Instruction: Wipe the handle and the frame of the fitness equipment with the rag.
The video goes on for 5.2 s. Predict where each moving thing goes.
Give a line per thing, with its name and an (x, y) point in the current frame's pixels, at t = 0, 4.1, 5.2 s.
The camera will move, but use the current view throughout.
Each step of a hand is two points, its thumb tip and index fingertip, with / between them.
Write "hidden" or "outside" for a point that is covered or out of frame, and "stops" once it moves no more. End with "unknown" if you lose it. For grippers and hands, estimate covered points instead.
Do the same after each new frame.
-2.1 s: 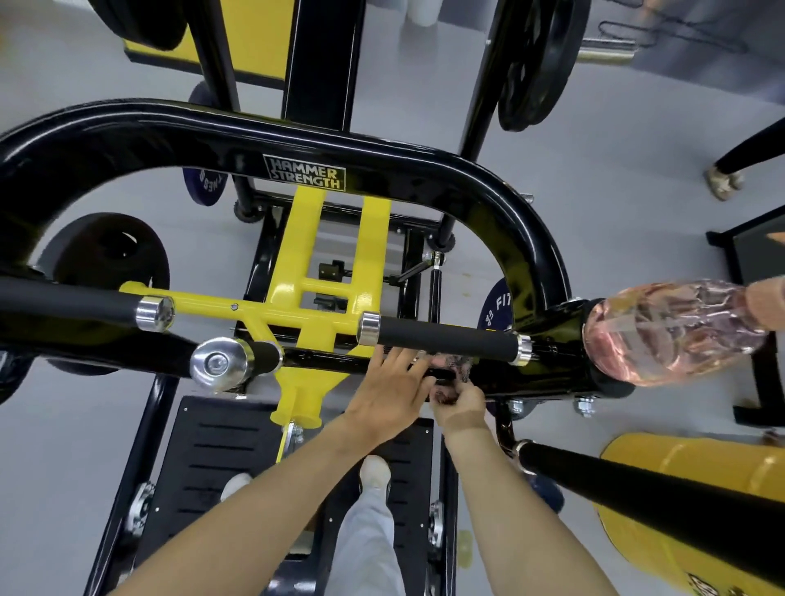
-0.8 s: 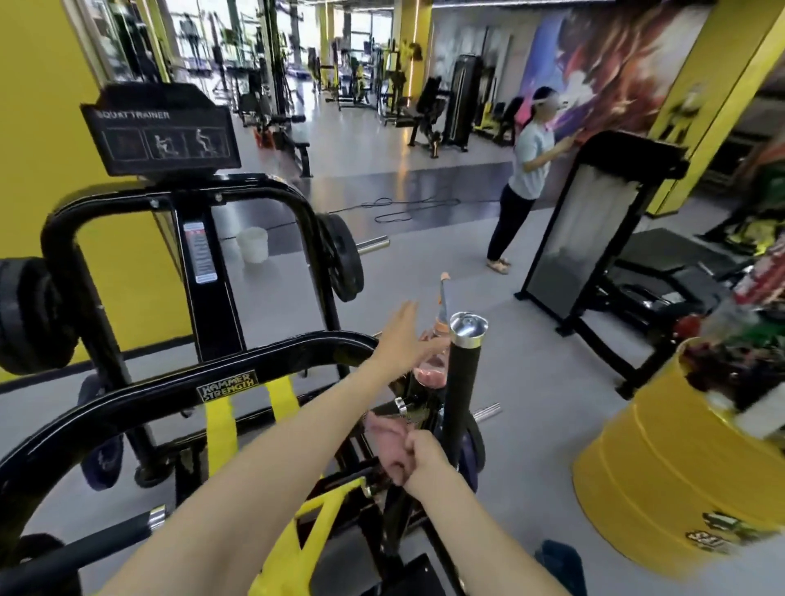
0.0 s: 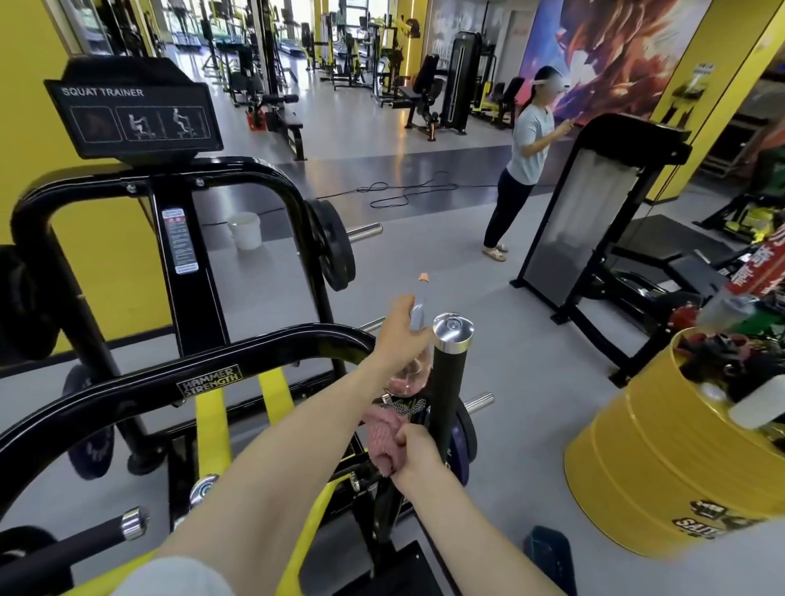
pink spray bottle: (412, 359) (363, 450) outside
pink rag: (384, 439) (437, 384) (352, 590)
left hand: (439, 328)/(427, 313) (394, 413)/(386, 399) outside
right hand: (395, 444)/(381, 434) (465, 411)/(447, 406) (384, 595)/(389, 572)

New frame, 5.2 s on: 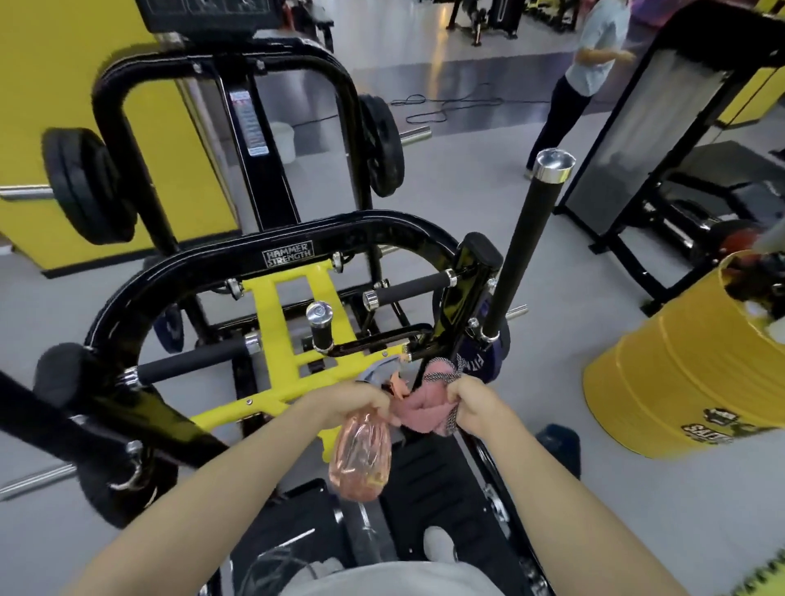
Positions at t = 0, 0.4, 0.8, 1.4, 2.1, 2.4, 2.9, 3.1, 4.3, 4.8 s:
pink spray bottle: (362, 445) (373, 439) (375, 468) (335, 512) (239, 562) (209, 570) (110, 591) outside outside outside
pink rag: (426, 401) (416, 394) (388, 413) (348, 425) (285, 430) (277, 429) (214, 442) (186, 469) (199, 509) (210, 508)
left hand: (385, 424)/(389, 425) (394, 410)/(394, 352) (384, 433)/(358, 387) (330, 484)/(328, 444) (272, 509)/(291, 452) (245, 512)/(257, 429) (138, 516)/(135, 504) (32, 501)/outside (44, 571)/(47, 542) (97, 569)/(98, 555)
right hand: (451, 407)/(457, 389) (439, 408)/(424, 388) (393, 409)/(388, 397) (355, 415)/(350, 416) (266, 411)/(265, 430) (289, 409)/(278, 423) (205, 401)/(202, 422) (166, 423)/(163, 445) (187, 468)/(160, 501) (191, 471)/(185, 493)

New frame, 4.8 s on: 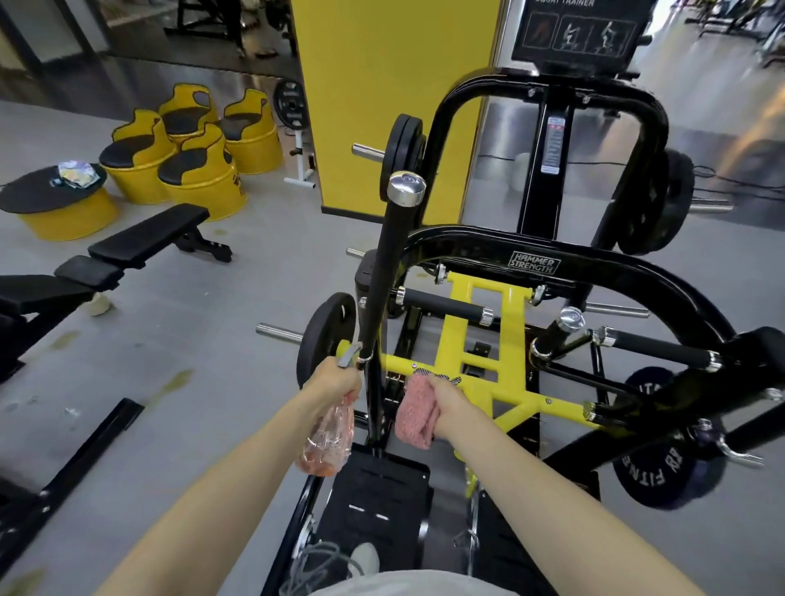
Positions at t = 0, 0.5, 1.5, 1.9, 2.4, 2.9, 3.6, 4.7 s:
pink spray bottle: (329, 430) (315, 399) (364, 238) (366, 240) (368, 244) (377, 244) stops
pink rag: (417, 410) (406, 400) (400, 354) (397, 355) (401, 357) (417, 365) (390, 380) (423, 214)
left hand: (351, 396)/(355, 388) (334, 371)/(338, 357) (387, 213)/(383, 187) (392, 216)/(383, 190) (396, 223)/(387, 192) (322, 299)/(320, 294) (396, 362)/(397, 357) (406, 226)/(428, 212)
right hand: (421, 377)/(404, 390) (411, 372)/(394, 379) (398, 333)/(394, 337) (398, 333)/(392, 338) (399, 333)/(398, 340) (415, 343)/(418, 347) (417, 339)/(410, 360) (411, 228)/(403, 218)

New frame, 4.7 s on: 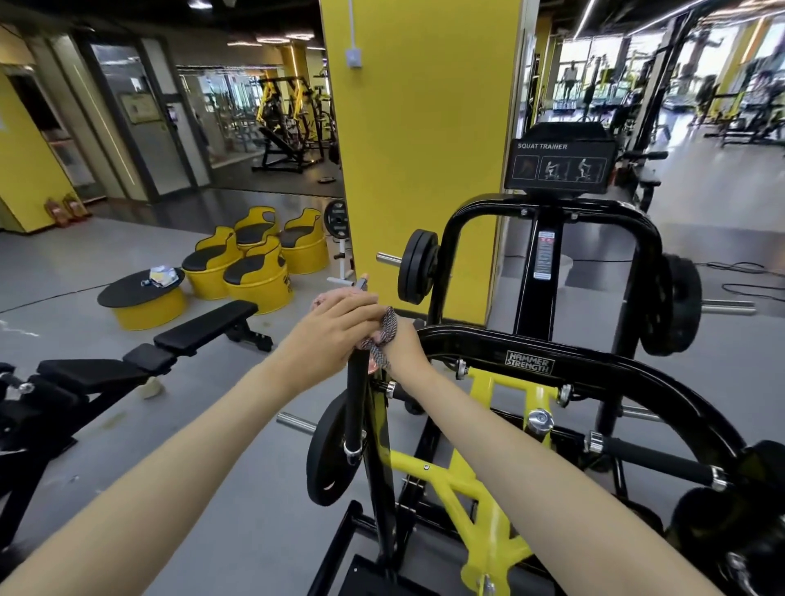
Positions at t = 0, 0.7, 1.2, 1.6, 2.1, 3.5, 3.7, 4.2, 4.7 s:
pink rag: (374, 324) (366, 311) (388, 306) (339, 315) (328, 310) (339, 433) (335, 443) (341, 436) (342, 355)
left hand: (359, 334)/(380, 323) (349, 327)/(362, 288) (390, 283)/(382, 300) (327, 305)/(342, 307) (312, 290)/(308, 277) (339, 421)/(343, 426) (334, 428)/(335, 439) (329, 416)/(337, 424) (340, 345)/(346, 330)
right hand: (373, 334)/(370, 325) (362, 327)/(359, 324) (360, 330)/(367, 333) (359, 329)/(362, 319) (354, 264)/(351, 267) (355, 276)/(347, 297) (354, 277)/(347, 298) (353, 276)/(341, 295) (356, 284)/(345, 303)

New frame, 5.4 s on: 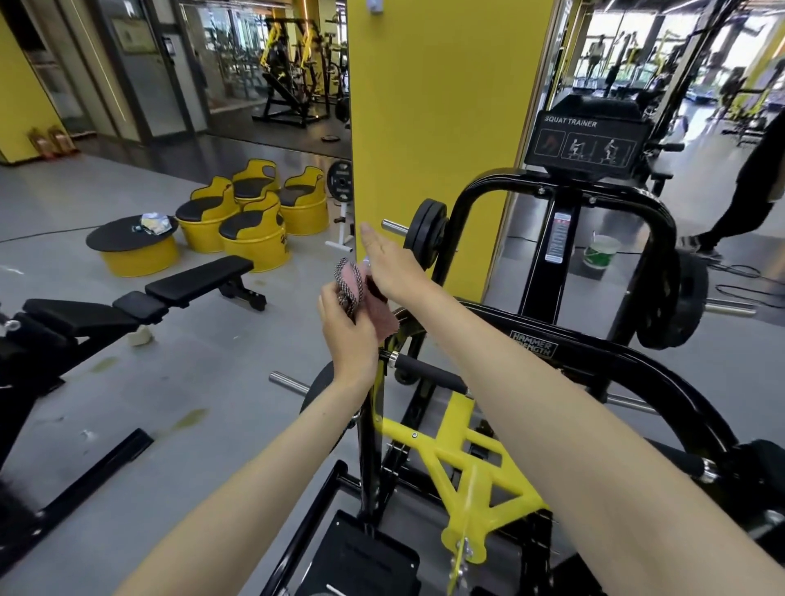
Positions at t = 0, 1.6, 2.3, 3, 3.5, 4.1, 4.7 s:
pink rag: (364, 301) (360, 418) (372, 328) (370, 239) (353, 320) (347, 381) (339, 405)
left hand: (359, 301)/(355, 287) (340, 407)/(349, 412) (357, 330)/(352, 320) (370, 252)/(380, 242) (362, 308)/(383, 302) (355, 372)/(360, 381) (348, 396)/(359, 400)
right hand: (356, 221)/(364, 228) (370, 220)/(364, 252) (374, 233)/(377, 256) (367, 225)/(389, 213) (381, 240)/(371, 261) (381, 237)/(379, 256) (386, 239)/(381, 260)

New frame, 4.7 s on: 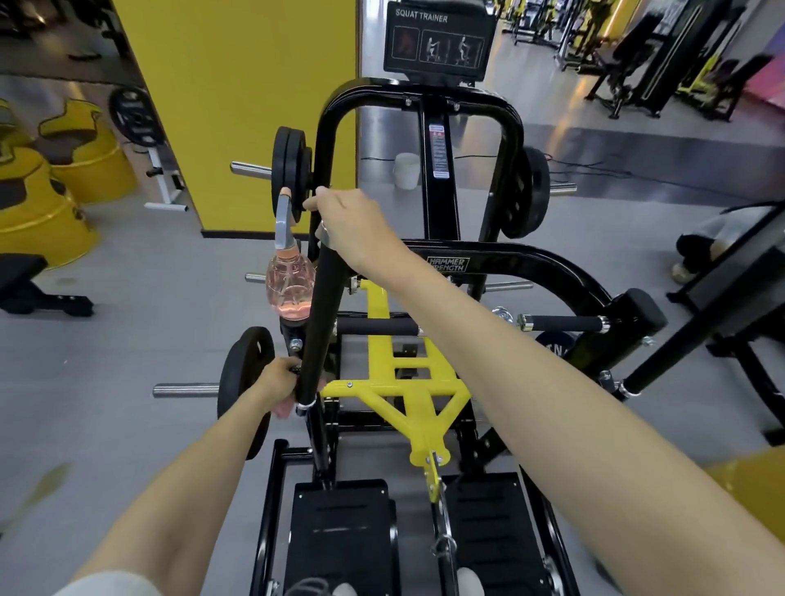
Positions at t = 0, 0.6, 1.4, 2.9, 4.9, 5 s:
pink rag: (287, 398) (282, 368) (302, 247) (334, 337) (350, 303) (351, 291)
left hand: (293, 384)/(308, 382) (289, 347)/(306, 339) (305, 221)/(323, 194) (326, 189)/(329, 212) (313, 219)/(322, 214) (321, 218)/(319, 218)
right hand: (323, 190)/(315, 218) (318, 187)/(298, 225) (339, 157)/(333, 168) (334, 348)/(324, 345) (352, 267)/(345, 279) (355, 254)/(348, 262)

